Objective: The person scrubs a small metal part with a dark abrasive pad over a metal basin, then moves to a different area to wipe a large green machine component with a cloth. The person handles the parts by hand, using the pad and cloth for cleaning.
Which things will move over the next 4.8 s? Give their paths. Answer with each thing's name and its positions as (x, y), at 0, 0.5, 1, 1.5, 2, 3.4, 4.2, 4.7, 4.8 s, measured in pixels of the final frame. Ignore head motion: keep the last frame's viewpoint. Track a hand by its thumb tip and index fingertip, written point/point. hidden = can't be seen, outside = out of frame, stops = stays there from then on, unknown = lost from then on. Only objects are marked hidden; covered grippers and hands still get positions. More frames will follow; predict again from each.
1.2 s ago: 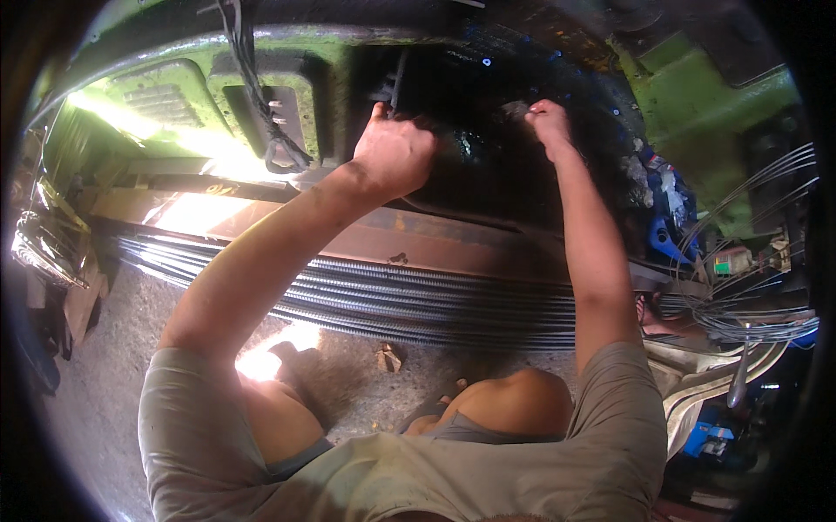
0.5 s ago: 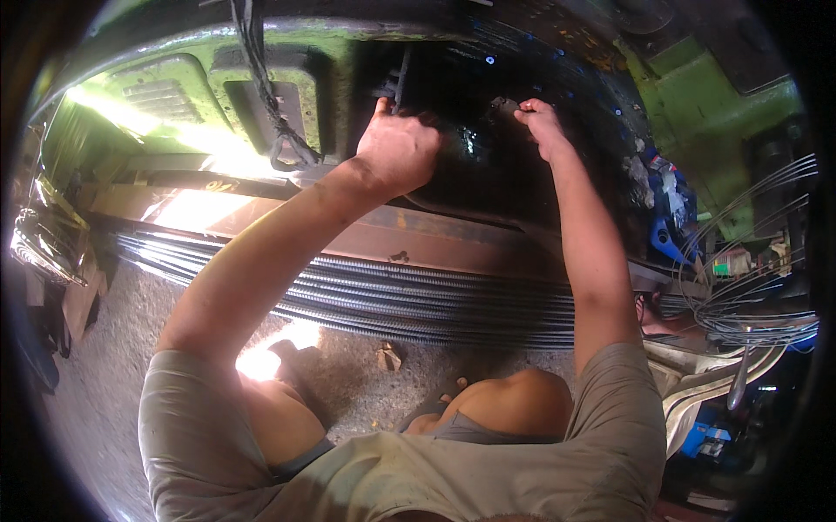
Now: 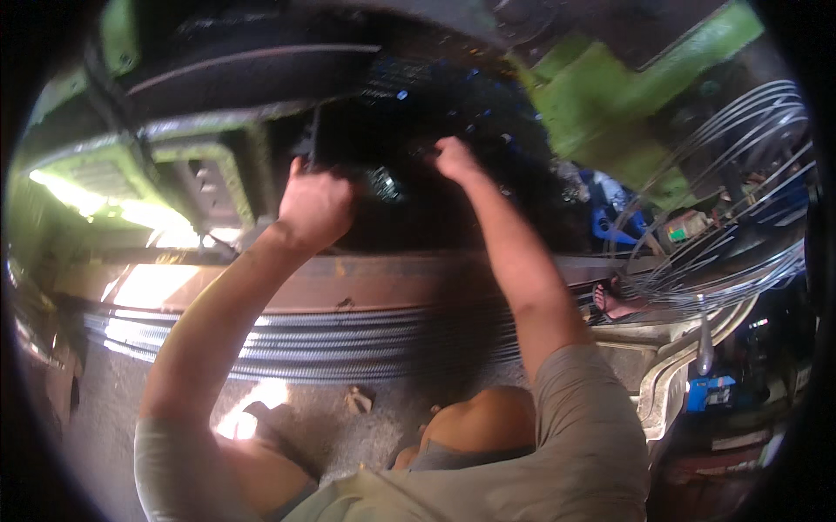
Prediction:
dark abrasive pad: (426, 151) (450, 140) (448, 192) (429, 138) (393, 161) (405, 116) (445, 134) (457, 171) (460, 177)
right hand: (424, 154)/(432, 149) (460, 145)/(462, 138) (443, 188)/(444, 187) (438, 146)/(435, 139) (408, 167)/(405, 156) (412, 132)/(412, 123) (460, 144)/(458, 124) (455, 162)/(464, 161) (457, 169)/(466, 166)

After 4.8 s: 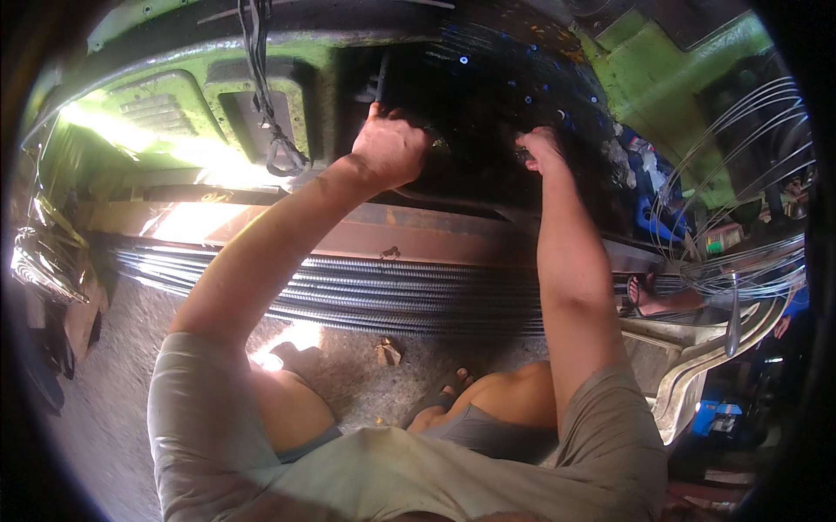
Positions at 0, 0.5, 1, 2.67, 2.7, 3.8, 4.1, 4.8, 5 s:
dark abrasive pad: (520, 147) (541, 118) (538, 122) (498, 105) (498, 105) (495, 113) stops
left hand: (415, 152)/(418, 146) (417, 153)/(416, 147) (435, 160)/(433, 152) (470, 152)/(457, 105) (470, 153)/(457, 105) (471, 151)/(459, 116) (471, 152)/(458, 114) (474, 157)/(462, 116) (477, 158)/(465, 113)
right hand: (518, 139)/(526, 139) (547, 122)/(549, 116) (539, 115)/(537, 113) (504, 76)/(499, 83) (504, 77)/(499, 83) (496, 92)/(490, 87) (494, 93)/(489, 81) (508, 72)/(502, 84) (512, 70)/(505, 87)

